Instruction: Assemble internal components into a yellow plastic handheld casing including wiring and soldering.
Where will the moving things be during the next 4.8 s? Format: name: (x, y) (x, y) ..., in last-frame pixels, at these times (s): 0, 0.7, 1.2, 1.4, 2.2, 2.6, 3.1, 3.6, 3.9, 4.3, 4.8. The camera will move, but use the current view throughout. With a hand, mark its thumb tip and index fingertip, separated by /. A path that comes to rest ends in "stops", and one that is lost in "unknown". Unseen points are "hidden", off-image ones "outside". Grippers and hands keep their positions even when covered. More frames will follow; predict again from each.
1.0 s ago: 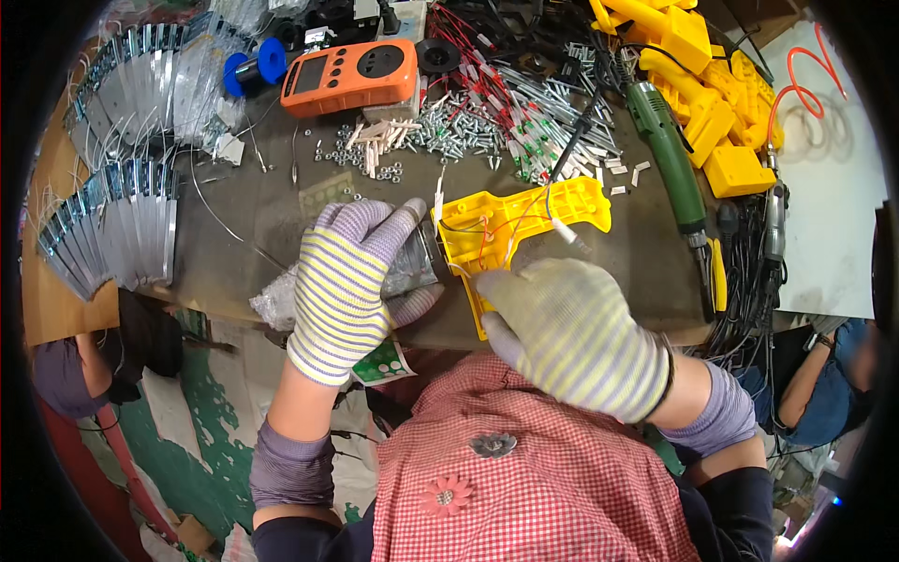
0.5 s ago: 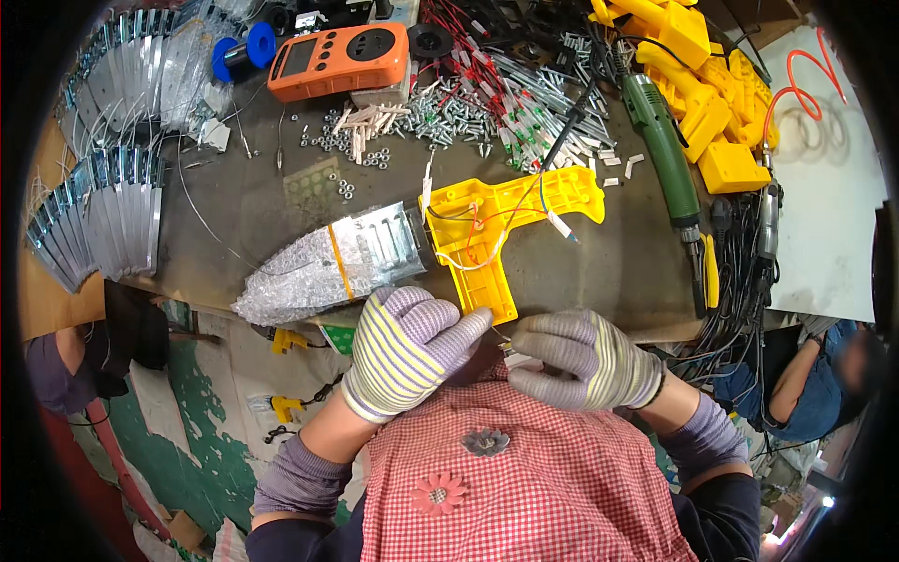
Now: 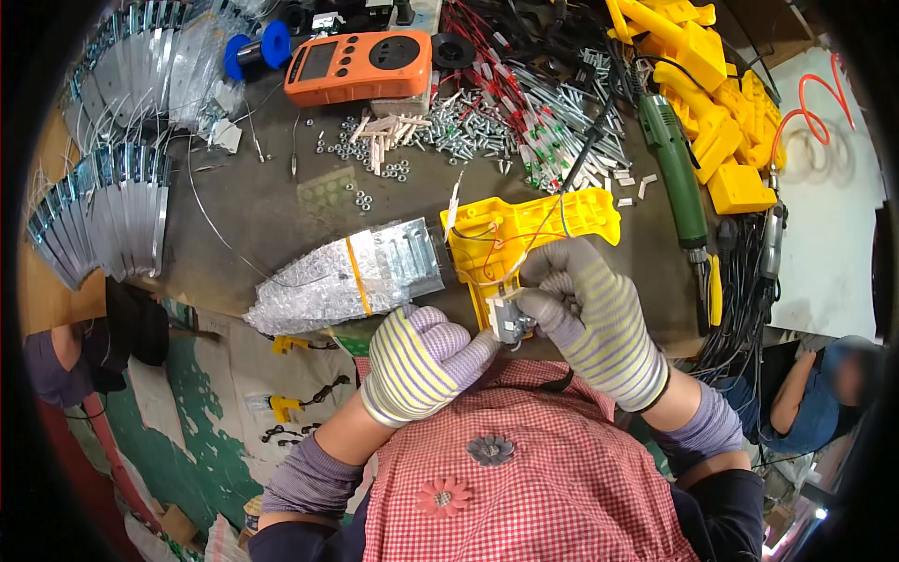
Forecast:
small metal and white switch module: (508, 319) (494, 304) (500, 311) stops
black and orange soldering iron: hidden hidden outside outside (661, 119) (598, 168) (599, 168) (601, 173) (601, 174) (601, 176) (619, 192)
thin solder wire: (215, 229) (215, 229) (215, 229) (215, 229) (252, 200) (289, 200) (293, 204) hidden hidden hidden (256, 224)
white-sleeved wire lead: (452, 211) (452, 211) (452, 211) (452, 211) (452, 211) (452, 211) (452, 211) (452, 211) (458, 203) (478, 216) (475, 266)
left hand: (477, 359)/(489, 340) (470, 366)/(483, 345) (477, 364)/(482, 349) (404, 351)/(406, 340) (402, 292)/(402, 284) (445, 290)/(447, 277) (451, 289)/(455, 276) (431, 242)/(393, 188) (443, 224)/(427, 194) (435, 227)/(450, 216) (450, 261)/(458, 254)
right hand: (522, 307)/(529, 279) (503, 347)/(501, 333) (607, 265)/(611, 233) (612, 23)/outside (729, 79)/(696, 67) (646, 86)/(616, 94) (666, 96)/(626, 92) (667, 104)/(630, 98) (664, 105)/(628, 101) (664, 108)/(636, 101) (704, 132)/(668, 124)

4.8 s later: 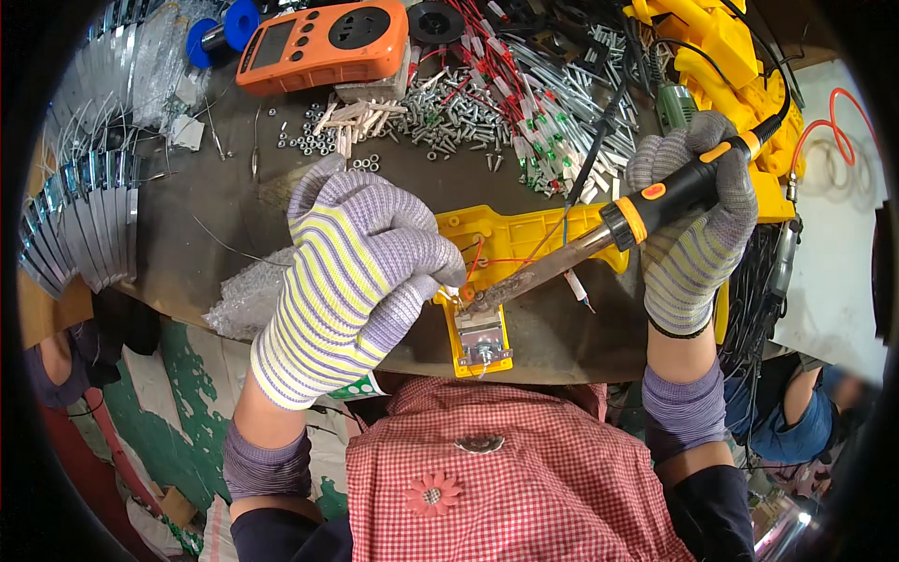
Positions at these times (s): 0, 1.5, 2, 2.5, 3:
black and orange soldering iron: (635, 216) (659, 225) stops
white-sleeved wire lead: (451, 292) (464, 316) (466, 319) stops
left hand: (425, 278)/(433, 272) (448, 310)/(444, 298) (451, 311)/(447, 303) (444, 315)/(451, 302) (439, 316)/(450, 309)
right hand: (740, 145)/(697, 127) (750, 180)/(709, 164) (754, 183)/(714, 171) (754, 186)/(716, 173) (759, 181)/(721, 170)

